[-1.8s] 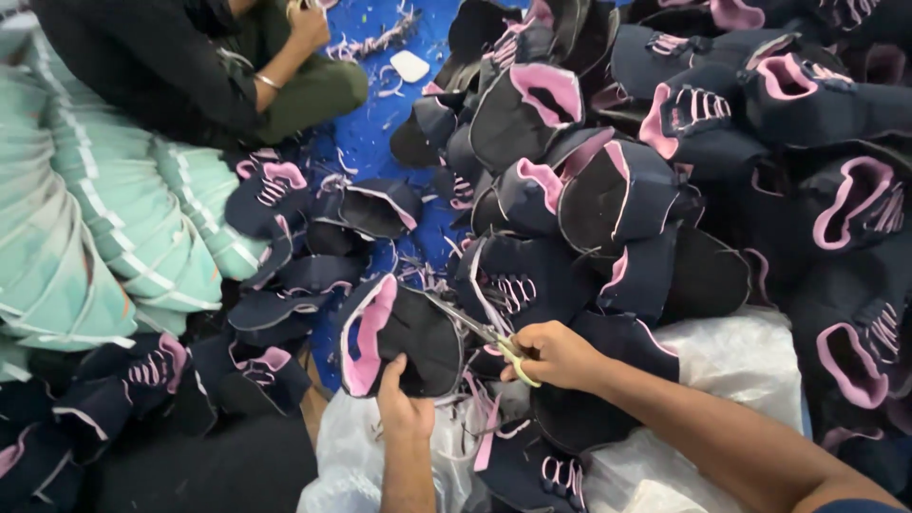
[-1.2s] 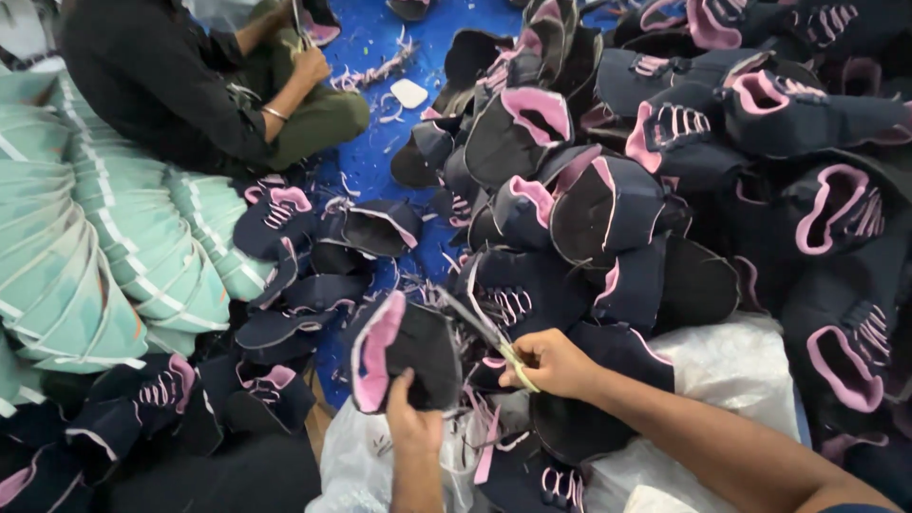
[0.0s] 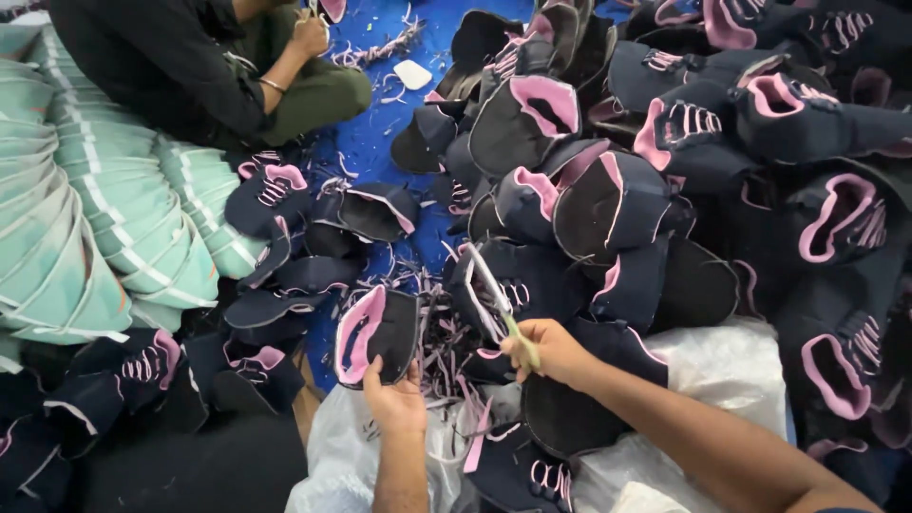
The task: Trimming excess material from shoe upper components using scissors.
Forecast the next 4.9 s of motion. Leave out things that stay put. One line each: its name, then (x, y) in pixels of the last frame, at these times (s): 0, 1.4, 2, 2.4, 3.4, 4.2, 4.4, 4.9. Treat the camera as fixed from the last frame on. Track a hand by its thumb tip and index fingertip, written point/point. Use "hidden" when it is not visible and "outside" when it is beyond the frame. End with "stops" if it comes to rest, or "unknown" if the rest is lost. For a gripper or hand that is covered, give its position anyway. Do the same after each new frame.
scissors with pale yellow handles: (507, 321) (471, 380) (467, 372) (464, 384) (470, 381) (497, 324) (488, 336) (485, 337)
navy shoe upper with pink lining: (378, 336) hidden outside outside (417, 488) (423, 390) (437, 397) (442, 405)
left hand: (375, 359)/(382, 349) (543, 503)/(559, 476) unknown
right hand: (506, 339)/(513, 354) (498, 396)/(505, 384) (498, 385)/(504, 374) (494, 397)/(497, 384) (496, 396)/(500, 390) (499, 351)/(497, 367) (491, 370)/(492, 373) (485, 373)/(494, 375)

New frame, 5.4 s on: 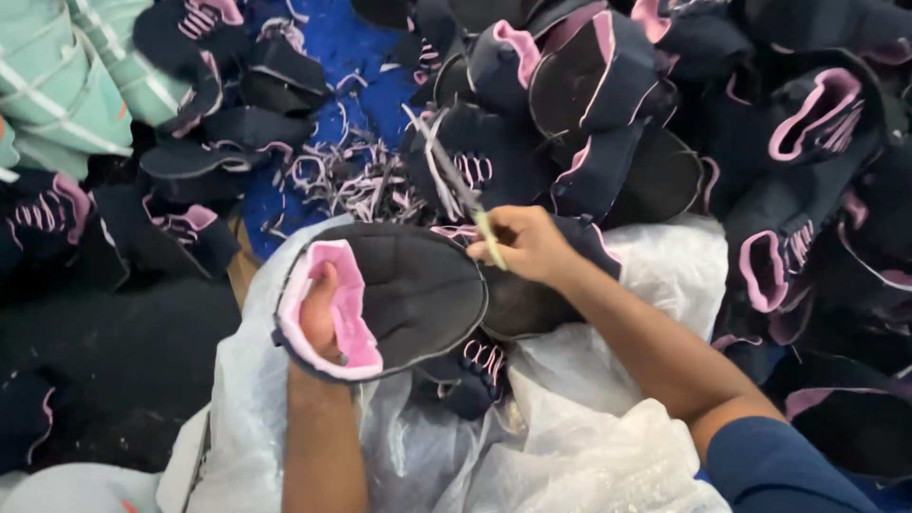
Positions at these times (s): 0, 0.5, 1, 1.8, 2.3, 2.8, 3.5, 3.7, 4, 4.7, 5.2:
scissors with pale yellow handles: (472, 207) (469, 271) (463, 268) (465, 267) (466, 273) (468, 271) (471, 274) (466, 276) (471, 267) (464, 276) (463, 275)
navy shoe upper with pink lining: (382, 302) (337, 339) (342, 339) (367, 337) (383, 344) (399, 325) (415, 334) stops
left hand: (329, 269)/(329, 255) (267, 307)/(280, 302) (275, 302)/(285, 296) (319, 292)/(325, 281) (344, 298)/(344, 284) (360, 277)/(356, 248) (371, 268)/(378, 268) (389, 278)/(396, 271) (376, 273)/(385, 272) (381, 274)/(387, 268) (381, 272)/(389, 265)
right hand: (473, 251)/(478, 242) (497, 310)/(499, 268) (499, 291)/(494, 262) (490, 286)/(503, 270) (485, 288)/(503, 273) (502, 289)/(503, 270) (506, 292)/(502, 278) (502, 297)/(499, 275) (488, 291)/(502, 280) (503, 298)/(497, 282) (495, 293)/(496, 283)

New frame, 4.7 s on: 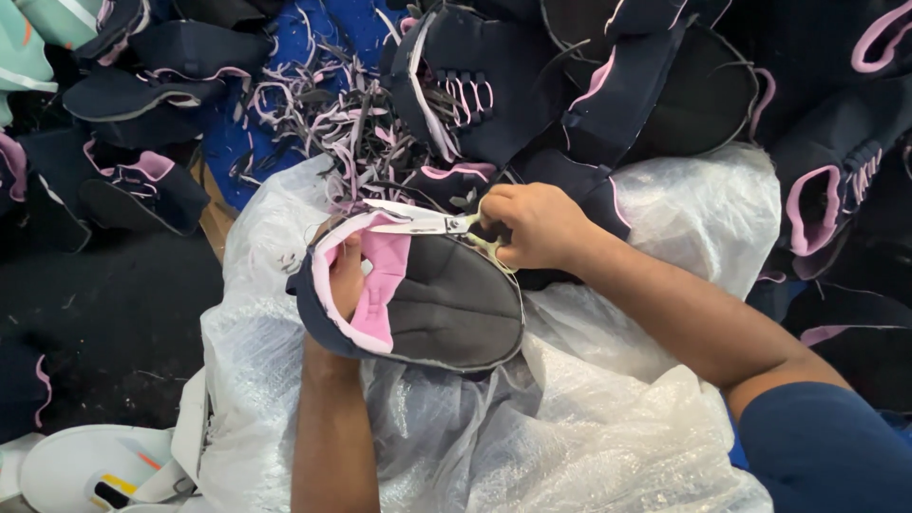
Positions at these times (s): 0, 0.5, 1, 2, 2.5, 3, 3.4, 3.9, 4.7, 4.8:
navy shoe upper with pink lining: (408, 292) (408, 296) (412, 309) (409, 307) (391, 322) (375, 322) (393, 321) (374, 323) (325, 308) (321, 308)
left hand: (354, 230)/(361, 219) (353, 229)/(363, 218) (380, 234)/(385, 222) (346, 226)/(349, 213) (346, 233)/(364, 234) (354, 228)/(369, 232) (352, 236)/(362, 229) (377, 229)/(372, 226) (355, 245)/(334, 238) (352, 247)/(328, 237)
right hand: (500, 247)/(494, 228) (492, 242)/(492, 230) (469, 267)/(491, 232) (473, 260)/(499, 227) (464, 262)/(490, 241) (463, 263)/(492, 239) (466, 260)/(492, 240) (469, 268)/(493, 243) (468, 279)/(494, 249) (469, 275)/(496, 251)

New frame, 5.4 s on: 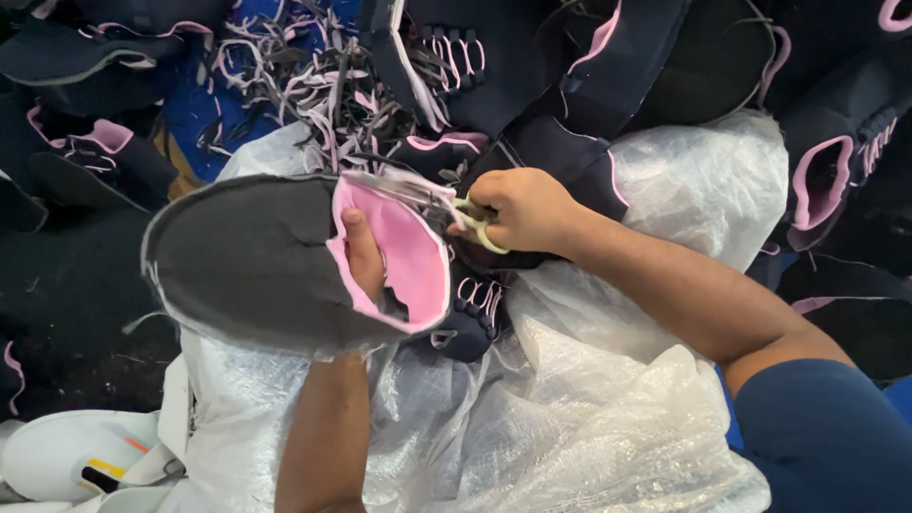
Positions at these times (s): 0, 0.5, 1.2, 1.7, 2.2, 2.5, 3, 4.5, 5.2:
scissors with pale yellow handles: (439, 200) (434, 201) (435, 203) (436, 206) (437, 201) (437, 198) (449, 157) (427, 185) (433, 179)
navy shoe upper with pink lining: (295, 265) (305, 263) (322, 268) (294, 260) (270, 254) (249, 222) (345, 201) (293, 208) (303, 206)
left hand: (347, 214)/(332, 189) (336, 209)/(336, 193) (347, 215)/(343, 199) (356, 210)/(365, 190) (344, 212)/(339, 194) (358, 206)/(377, 199) (337, 217)/(290, 188) (366, 210)/(389, 198) (378, 218)/(395, 213)
right hand: (456, 242)/(485, 216) (450, 238)/(481, 207) (453, 240)/(481, 210) (451, 251)/(479, 219) (451, 244)/(481, 214) (453, 232)/(484, 215) (454, 221)/(482, 196) (459, 229)/(471, 206) (446, 238)/(477, 205)

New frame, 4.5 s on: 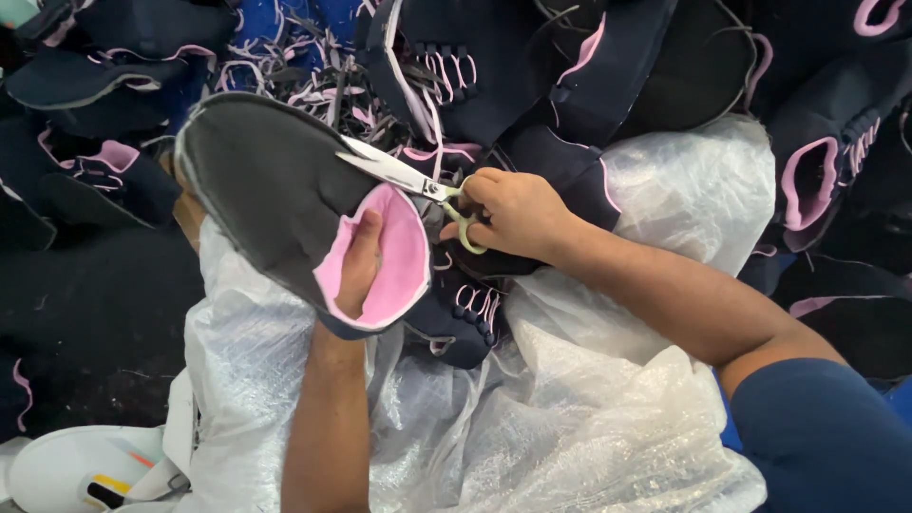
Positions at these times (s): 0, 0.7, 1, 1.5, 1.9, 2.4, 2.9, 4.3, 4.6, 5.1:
scissors with pale yellow handles: (430, 188) (436, 182) (438, 181) (445, 173) (448, 165) (456, 167) (462, 158) (479, 140) (471, 147) (466, 171)
navy shoe upper with pink lining: (302, 211) (312, 209) (332, 213) (380, 211) (342, 186) (363, 186) (377, 189) (354, 216) (324, 223) (305, 267)
left hand: (372, 212)/(394, 201) (384, 221)/(400, 216) (394, 225)/(412, 222) (398, 223)/(388, 209) (370, 216)/(387, 219) (387, 217)/(407, 218) (397, 219)/(415, 220) (360, 247)/(358, 255) (337, 258)/(339, 272) (301, 304)/(299, 296)
right hand: (462, 231)/(473, 208) (450, 239)/(479, 207) (450, 243)/(477, 201) (461, 217)/(487, 202) (459, 215)/(482, 196) (472, 214)/(470, 212) (469, 209)/(473, 203) (480, 180)/(514, 171) (479, 189)/(511, 174) (480, 203)/(509, 175)

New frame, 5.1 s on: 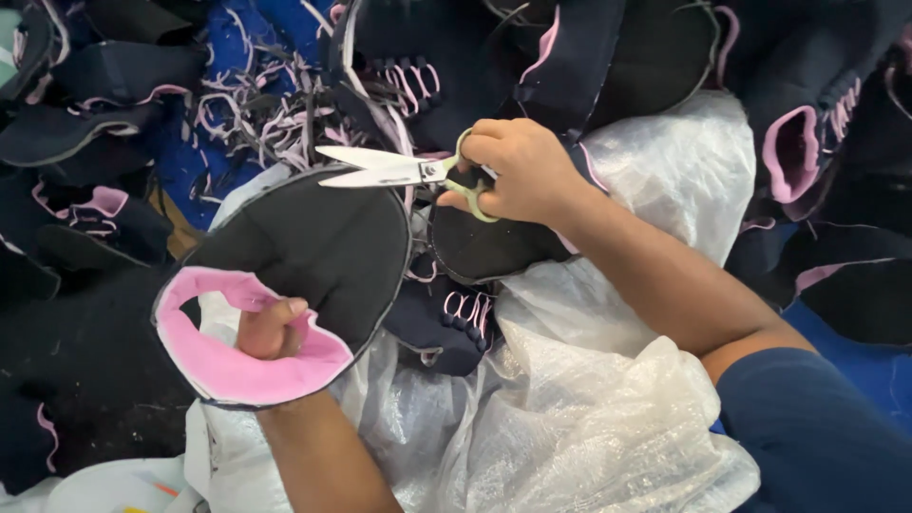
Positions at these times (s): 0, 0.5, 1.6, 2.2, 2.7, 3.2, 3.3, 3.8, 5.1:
scissors with pale yellow handles: (428, 171) (440, 161) (431, 126) (433, 110) (411, 129) (405, 166) (404, 173) (411, 173) (416, 191)
navy shoe upper with pink lining: (285, 285) (283, 287) (257, 181) (126, 256) (231, 299) outside hidden hidden hidden
navy shoe upper with pink lining: (97, 224) (97, 224) (97, 224) (97, 224) (97, 224) (97, 224) (97, 224) (97, 224) (335, 230)
left hand: (290, 321)/(287, 313) (290, 308)/(274, 296) (275, 227)/(257, 234) (177, 258)/(166, 257) unknown
right hand: (446, 202)/(472, 169) (450, 196)/(484, 167) (433, 179)/(475, 154) (446, 163)/(479, 143) (439, 172)/(465, 154) (437, 192)/(457, 172) (438, 195)/(454, 173) (441, 195)/(445, 171) (445, 260)/(438, 221)

